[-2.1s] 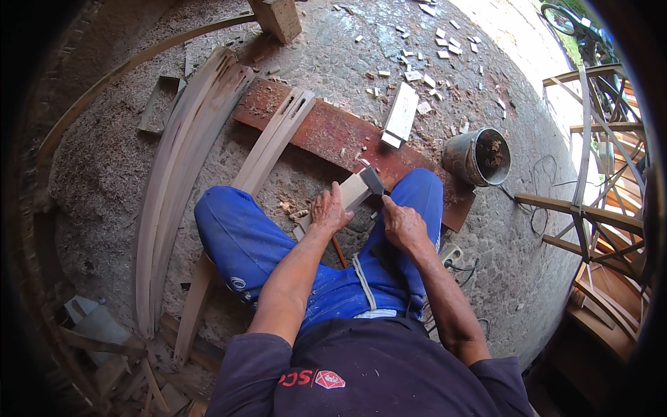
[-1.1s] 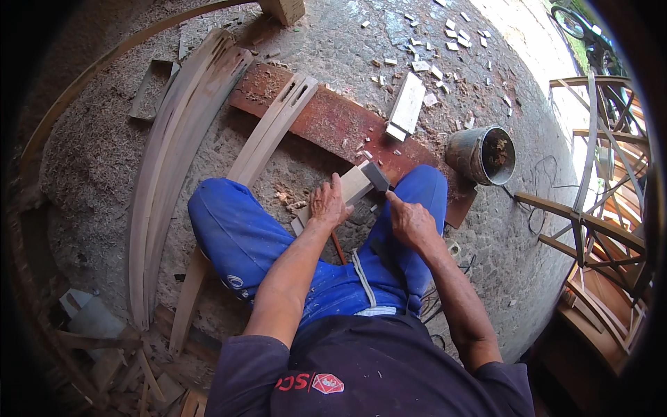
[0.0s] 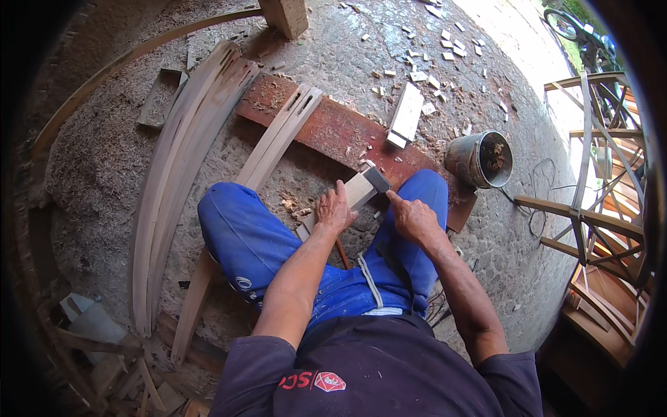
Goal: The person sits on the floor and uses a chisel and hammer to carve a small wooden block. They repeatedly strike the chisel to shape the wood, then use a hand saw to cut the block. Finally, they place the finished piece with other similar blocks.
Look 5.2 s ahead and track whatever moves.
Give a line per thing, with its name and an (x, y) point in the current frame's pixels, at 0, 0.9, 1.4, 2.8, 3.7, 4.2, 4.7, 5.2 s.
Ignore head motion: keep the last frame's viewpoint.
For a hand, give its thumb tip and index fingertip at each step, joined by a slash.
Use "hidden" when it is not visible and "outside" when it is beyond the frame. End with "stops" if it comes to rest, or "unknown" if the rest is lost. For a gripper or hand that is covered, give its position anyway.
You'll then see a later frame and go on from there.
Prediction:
chisel with blue handle: (385, 188) (414, 161) (390, 183) (380, 190) (379, 184) (371, 179) (375, 180) (366, 171)
wooden block with tenons: (350, 194) (337, 179) (337, 177) (340, 187) (341, 189) (338, 184) stops
left hand: (354, 214)/(336, 180) (360, 189)/(339, 178) (339, 199)/(324, 168) (339, 206)/(327, 170) (340, 207)/(328, 172) (339, 204)/(329, 170) stops
right hand: (396, 207)/(392, 194) (415, 186)/(410, 174) (393, 211)/(398, 190) (391, 214)/(389, 200) (391, 205)/(387, 192) (383, 194)/(378, 182) (386, 199)/(382, 186) (374, 191)/(370, 178)

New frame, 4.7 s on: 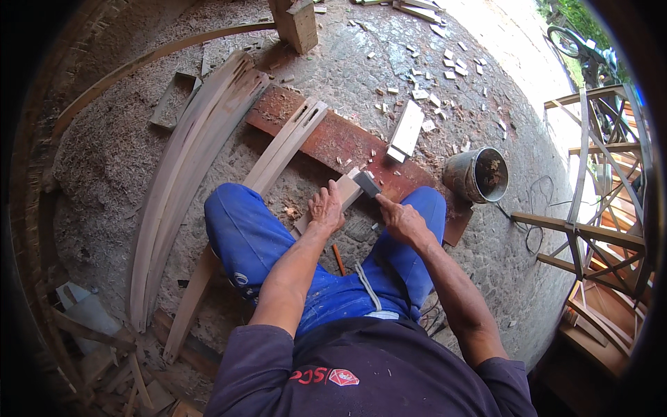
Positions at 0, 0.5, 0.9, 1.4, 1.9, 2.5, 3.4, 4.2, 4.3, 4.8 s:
chisel with blue handle: (374, 192) (365, 182) (365, 183) (395, 179) (386, 188) (374, 197) (373, 197) (365, 185) (361, 180) (366, 185)
wooden block with tenons: (340, 195) (337, 193) (340, 195) (341, 195) (334, 182) (336, 188) stops
left hand: (337, 213)/(330, 181) (334, 214)/(328, 181) (336, 213)/(329, 179) (344, 203)/(331, 184) (338, 205)/(315, 169) (338, 208)/(318, 174) (340, 211)/(322, 179) stops
right hand: (384, 210)/(380, 198) (372, 202)/(369, 190) (374, 199)/(371, 187) (399, 200)/(402, 184) (392, 216)/(398, 196) (383, 225)/(385, 207) (383, 217)/(381, 204) (374, 204)/(371, 192) stops

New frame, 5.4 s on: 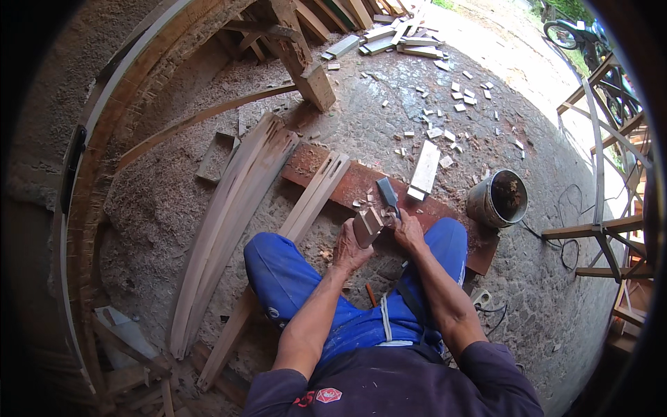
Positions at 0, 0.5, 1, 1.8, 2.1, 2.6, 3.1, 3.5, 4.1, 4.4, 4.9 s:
wooden block with tenons: (366, 226) (369, 246) (370, 235) (287, 223) (292, 216) (296, 213) (300, 208) (300, 209) (295, 210) stops
orange pencil: (371, 295) (371, 295) (371, 295) hidden hidden (359, 219) hidden hidden hidden hidden hidden
left hand: (367, 241)/(355, 221) (368, 254)/(379, 229) (364, 253)/(359, 220) (255, 207)/(279, 196) (259, 205)/(284, 193) (264, 203)/(288, 191) (272, 196)/(294, 187) (273, 198)/(294, 189) (264, 201)/(290, 185) (263, 203)/(287, 187) (258, 202)/(279, 185)
right hand: (391, 216)/(397, 208) (406, 234)/(408, 239) (382, 240)/(391, 245) (374, 293)/(373, 289) (380, 288)/(383, 290) (364, 230)/(366, 223) (359, 159)/(361, 161) (353, 171)/(354, 171) (354, 176)/(354, 172) (351, 179)/(352, 177) (347, 176)/(349, 175)

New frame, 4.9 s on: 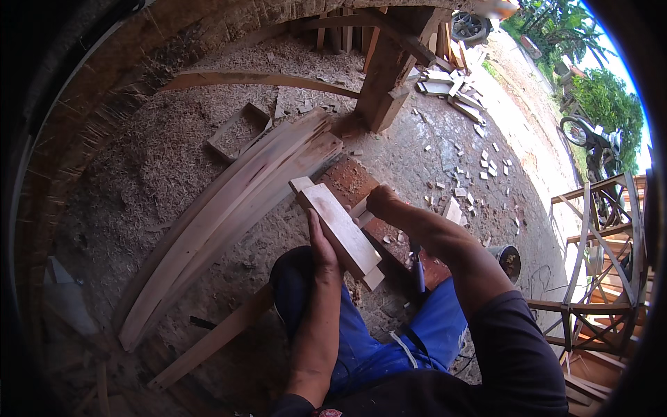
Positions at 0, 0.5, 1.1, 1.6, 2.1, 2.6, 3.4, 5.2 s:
wooden block with tenons: (338, 230) (329, 233) (385, 254) (409, 271) (393, 246) (369, 198) (393, 191) (407, 188)
orange pencil: hidden (388, 269) (417, 260) (431, 229) (364, 313) stops
hatchet with wooden handle: hidden hidden hidden hidden hidden (436, 339) (428, 338) (457, 118)
left hand: (303, 211)/(326, 198) (276, 225)/(309, 191) (353, 225)/(378, 224) (386, 237)/(401, 244) (364, 236)/(361, 219) (342, 184)/(324, 162) (366, 182)/(350, 162) (392, 190)/(381, 175)
right hand: (379, 207)/(379, 206) (402, 275)/(396, 282) (439, 268)/(437, 267) (454, 246)/(454, 245) (385, 278)/(381, 262) (458, 341)/(456, 339) (405, 344)/(413, 344) (465, 185)/(468, 154)

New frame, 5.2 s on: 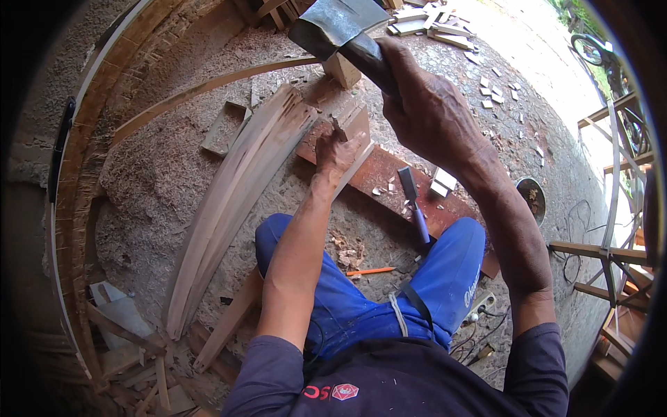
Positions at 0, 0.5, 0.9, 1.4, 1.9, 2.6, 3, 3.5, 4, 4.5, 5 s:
hatchet with wooden handle: (354, 42) (353, 54) (350, 54) (348, 56) (366, 104) (363, 106) (353, 56) (345, 41) (350, 60) (359, 107) (419, 139)
curved wooden rail with mortise: (246, 299) (246, 299) (246, 299) (246, 299) (320, 200) (247, 300) (247, 300) (247, 300) (247, 300) (247, 300) (329, 186)
left hand: (362, 136)/(349, 125) (366, 134)/(345, 125) (368, 136)/(348, 123) (367, 135)/(351, 133) (351, 174)/(329, 148) (367, 134)/(358, 120) (366, 132)/(357, 125) (368, 132)/(359, 127) (365, 131)/(355, 125) (366, 136)/(355, 129) (341, 188)/(325, 184)
right hand: (395, 108)/(380, 73) (395, 105)/(384, 74) (397, 97)/(379, 62) (396, 102)/(378, 67) (406, 131)/(394, 115) (396, 137)/(390, 120) (393, 109)/(385, 86) (392, 97)/(385, 62) (391, 110)/(381, 85) (392, 132)/(387, 121) (410, 165)/(415, 147)

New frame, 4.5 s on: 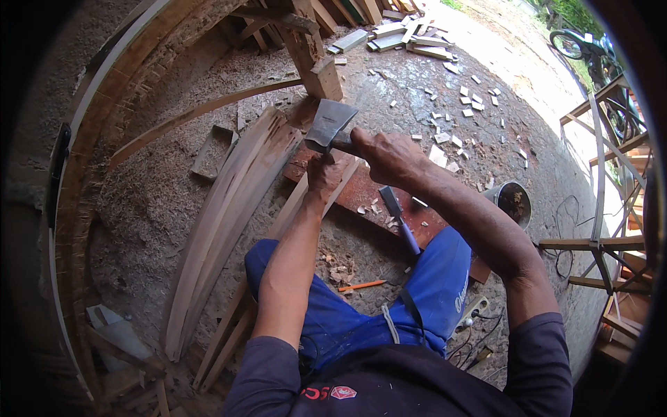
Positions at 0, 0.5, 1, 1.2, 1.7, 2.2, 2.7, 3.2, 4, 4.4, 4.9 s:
chisel with blue handle: (399, 219) (399, 219) (399, 219) (399, 219) (399, 219) (399, 219) (399, 219) (395, 211) (400, 250) stops
wooden block with tenons: (435, 163) (435, 163) (435, 163) (435, 163) (435, 163) (434, 173) (397, 211) (363, 239) stops
hatchet with wooden handle: (340, 134) (401, 158) (365, 148) (375, 148) (462, 195) (463, 215) stops
curved wooden rail with mortise: (244, 324) (317, 210) (314, 214) (313, 216) (313, 213) (313, 212) (302, 233) stops
left hand: (350, 158)/(339, 152) (329, 210)/(313, 207) (329, 211)/(313, 211) (329, 214)/(313, 214) (328, 210)/(313, 208) (326, 211)/(310, 208) (375, 232)/(350, 207) (364, 247)/(360, 229) (361, 246)/(355, 232) (363, 251)/(354, 227) (365, 251)/(357, 228)
right hand: (373, 156)/(368, 145) (393, 184)/(397, 166) (381, 166)/(375, 159) (379, 172)/(382, 163) (449, 205)/(463, 200) (422, 188)/(434, 191) (372, 257)/(388, 238) (399, 242)/(404, 224) (406, 274)/(411, 256) stops

